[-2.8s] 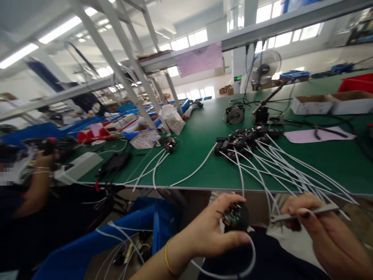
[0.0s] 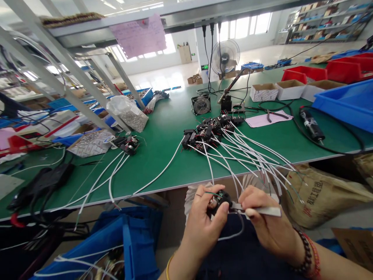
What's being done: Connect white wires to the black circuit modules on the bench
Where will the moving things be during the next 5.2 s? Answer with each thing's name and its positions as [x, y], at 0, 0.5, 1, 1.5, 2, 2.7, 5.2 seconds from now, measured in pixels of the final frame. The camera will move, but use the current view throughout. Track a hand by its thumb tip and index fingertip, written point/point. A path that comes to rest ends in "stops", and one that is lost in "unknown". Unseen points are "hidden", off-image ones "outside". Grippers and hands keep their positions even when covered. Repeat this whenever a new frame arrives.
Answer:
small flat metal wrench: [258, 210] [259, 194] [247, 214] [259, 193] [252, 213] [254, 198] hidden
black circuit module with white wire: [220, 202] [219, 202] [217, 198] [220, 203] [218, 202] [222, 207] [133, 148]
left hand: [225, 202]/[225, 189] [224, 203]/[225, 189] [223, 199]/[222, 188] [223, 204]/[226, 191] [223, 203]/[223, 190] [227, 209]/[229, 194] [176, 144]/[175, 136]
right hand: [249, 210]/[242, 217] [256, 191]/[248, 200] [238, 216]/[234, 219] [259, 188]/[250, 198] [244, 213]/[239, 217] [252, 189]/[244, 203] unknown

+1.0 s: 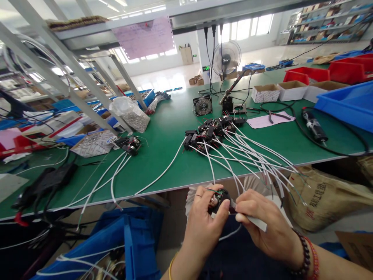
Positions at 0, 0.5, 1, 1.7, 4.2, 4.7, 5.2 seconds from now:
small flat metal wrench: [249, 216] [261, 195] [254, 215] [257, 200] hidden hidden [258, 196]
black circuit module with white wire: [219, 200] [222, 204] [220, 204] [223, 209] [136, 148] stops
black circuit module with white wire: [191, 135] [191, 135] [191, 135] [191, 135] [191, 135] [187, 139] [177, 149]
left hand: [225, 201]/[224, 189] [225, 206]/[228, 193] [224, 204]/[225, 191] [229, 210]/[231, 196] [178, 145]/[177, 137] [195, 135]/[193, 134] [185, 152]/[182, 150]
right hand: [240, 218]/[236, 221] [261, 190]/[252, 200] [246, 216]/[241, 220] [254, 191]/[246, 205] unknown

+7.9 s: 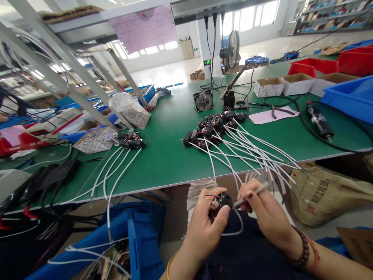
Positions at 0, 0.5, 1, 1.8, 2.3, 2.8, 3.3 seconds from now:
small flat metal wrench: [251, 194] [247, 216] [252, 208] [241, 197] [250, 195] [248, 194] [247, 195]
right hand: [241, 191]/[238, 204] [239, 209]/[237, 216] [247, 206]/[241, 214] [245, 180]/[240, 195] [249, 188]/[241, 201] [248, 182]/[241, 197] [247, 183]/[242, 200]

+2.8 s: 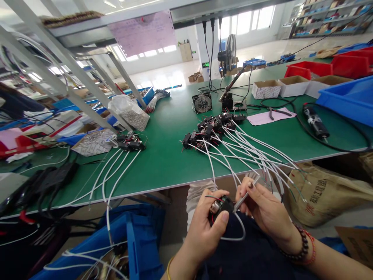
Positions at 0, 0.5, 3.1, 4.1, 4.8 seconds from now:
small flat metal wrench: [247, 194] [246, 195] hidden [251, 187] [256, 196]
black circuit module with white wire: [222, 208] [221, 210] [146, 141] stops
black circuit module with white wire: [187, 141] [187, 141] [174, 154] [219, 203] [219, 202]
left hand: [227, 211]/[229, 195] [227, 214]/[229, 196] [180, 155]/[184, 144] [223, 201]/[227, 191] [224, 200]/[225, 191]

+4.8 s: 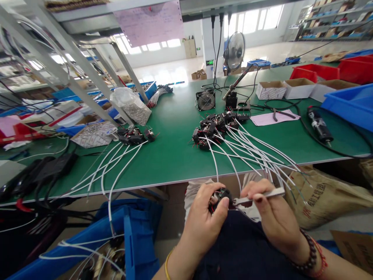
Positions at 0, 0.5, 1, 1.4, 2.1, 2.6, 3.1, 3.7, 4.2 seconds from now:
small flat metal wrench: [259, 196] [253, 188] [241, 196] [250, 219] [256, 202] [252, 193] [255, 196] stops
black circuit module with white wire: [220, 200] [221, 202] [224, 204] [221, 200] [221, 203] [224, 206] stops
left hand: [225, 199]/[226, 190] [227, 201]/[228, 192] [229, 204]/[231, 192] [226, 199]/[226, 190] [227, 202]/[228, 192] [230, 207]/[231, 194] stops
right hand: [256, 191]/[248, 200] [250, 180]/[245, 194] [244, 177]/[241, 195] [243, 215]/[238, 221] [252, 201]/[244, 208] [253, 186]/[246, 201] stops

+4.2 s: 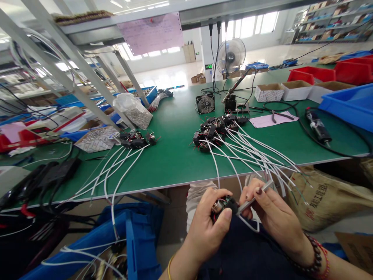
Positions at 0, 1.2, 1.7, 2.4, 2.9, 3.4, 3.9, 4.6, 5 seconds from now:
small flat metal wrench: [255, 197] hidden hidden [279, 192] [258, 211] [265, 203] [253, 191] [246, 194] [260, 210]
black circuit module with white wire: [225, 208] [142, 143] [151, 139] stops
black circuit module with white wire: [205, 146] [205, 146] [205, 146] [211, 177] [223, 193] [224, 195] [227, 203] [229, 202] [225, 198]
left hand: [231, 209]/[233, 197] [151, 145]/[143, 141] [186, 132]/[185, 128] [214, 181]/[217, 162] [228, 193]/[227, 179] [230, 194]/[229, 183] [235, 202]/[236, 187] [234, 202]/[236, 189] [231, 197]/[231, 186]

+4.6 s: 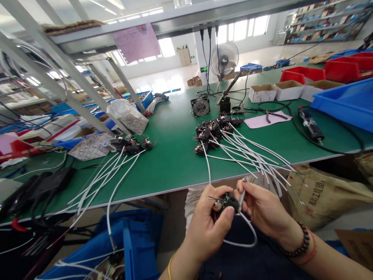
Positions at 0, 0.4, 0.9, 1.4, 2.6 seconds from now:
small flat metal wrench: [242, 198] [254, 214] [255, 217] [260, 197] [248, 196]
left hand: [230, 207]/[232, 192] [227, 201]/[227, 190] [226, 200]/[226, 191] [225, 202]/[227, 191] [231, 209]/[232, 194]
right hand: [246, 178]/[243, 194] [248, 206]/[243, 213] [251, 214]/[244, 218] [260, 191]/[252, 200] [253, 180]/[247, 196]

